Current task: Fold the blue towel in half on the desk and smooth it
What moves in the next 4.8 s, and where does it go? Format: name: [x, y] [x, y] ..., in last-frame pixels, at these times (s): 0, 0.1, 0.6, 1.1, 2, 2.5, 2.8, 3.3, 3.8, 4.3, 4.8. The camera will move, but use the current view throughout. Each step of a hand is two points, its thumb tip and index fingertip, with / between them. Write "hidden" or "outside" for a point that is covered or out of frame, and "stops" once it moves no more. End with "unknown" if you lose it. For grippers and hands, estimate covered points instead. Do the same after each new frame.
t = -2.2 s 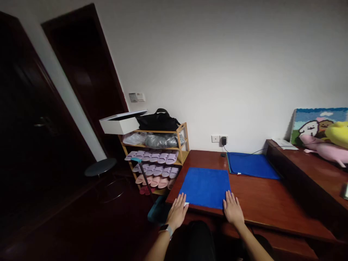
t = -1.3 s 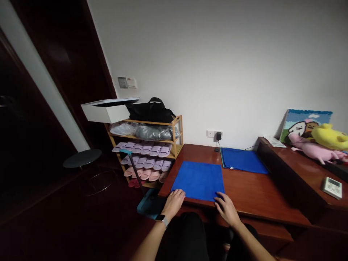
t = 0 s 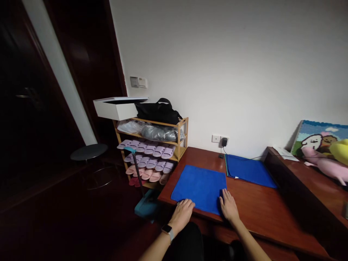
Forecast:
left hand: [191, 207]/[195, 209] [191, 207]/[195, 209] [222, 195]/[223, 188] [186, 184]/[184, 176] [219, 182]/[218, 175] [190, 174]/[185, 168] [191, 175]/[186, 169] [211, 176]/[208, 169] [190, 172]/[186, 167] [186, 172]/[183, 166] [185, 171]/[184, 166]
right hand: [221, 198]/[223, 191] [219, 199]/[222, 191] [219, 201]/[221, 192] [218, 201]/[221, 193] [218, 187]/[220, 181] [218, 186]/[222, 180] [217, 179]/[221, 174] [217, 179]/[221, 174] [217, 178]/[221, 173] [244, 174]/[244, 170] [245, 188]/[245, 182]

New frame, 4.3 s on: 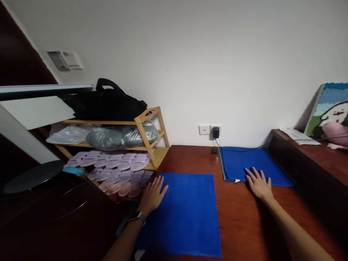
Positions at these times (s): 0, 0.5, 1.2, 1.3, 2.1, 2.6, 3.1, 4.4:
blue towel with white tag: [183, 211] [183, 211] [183, 211] [183, 211] outside hidden [316, 208] [279, 220]
stack of blue and green towels: [253, 165] [257, 179] [278, 223] [284, 230] [289, 237] stops
left hand: [167, 187]/[163, 177] [163, 188]/[162, 178] outside/[147, 235] outside/[146, 238] outside unknown
right hand: [247, 175]/[246, 168] [251, 197]/[249, 185] [271, 260]/[266, 234] [262, 259]/[258, 233] outside unknown

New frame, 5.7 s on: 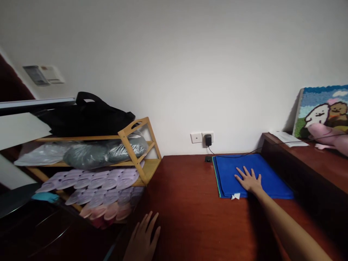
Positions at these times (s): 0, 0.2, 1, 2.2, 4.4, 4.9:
blue towel with white tag: [250, 175] [250, 174] [248, 172] [259, 236] [244, 252] outside
stack of blue and green towels: [249, 177] [249, 176] [247, 173] [267, 254] outside outside
left hand: [156, 230]/[157, 215] [155, 230]/[157, 214] [156, 229]/[157, 214] outside/[238, 237] unknown

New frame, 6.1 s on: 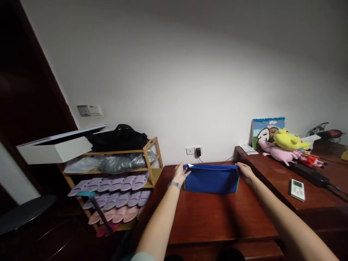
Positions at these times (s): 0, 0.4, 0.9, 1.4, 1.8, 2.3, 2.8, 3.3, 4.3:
blue towel with white tag: [211, 178] [210, 189] [214, 212] [212, 211] [211, 211] [199, 210] [197, 209] [197, 210] [197, 215]
stack of blue and green towels: [211, 181] [210, 191] [214, 214] [212, 213] [212, 213] [212, 204] [211, 205] [211, 206] [210, 211]
left hand: [185, 163]/[183, 164] [179, 183]/[178, 179] [183, 231]/[182, 226] [228, 225]/[228, 217] [235, 223]/[237, 217] unknown
right hand: [234, 163]/[236, 164] [239, 181]/[239, 176] unknown

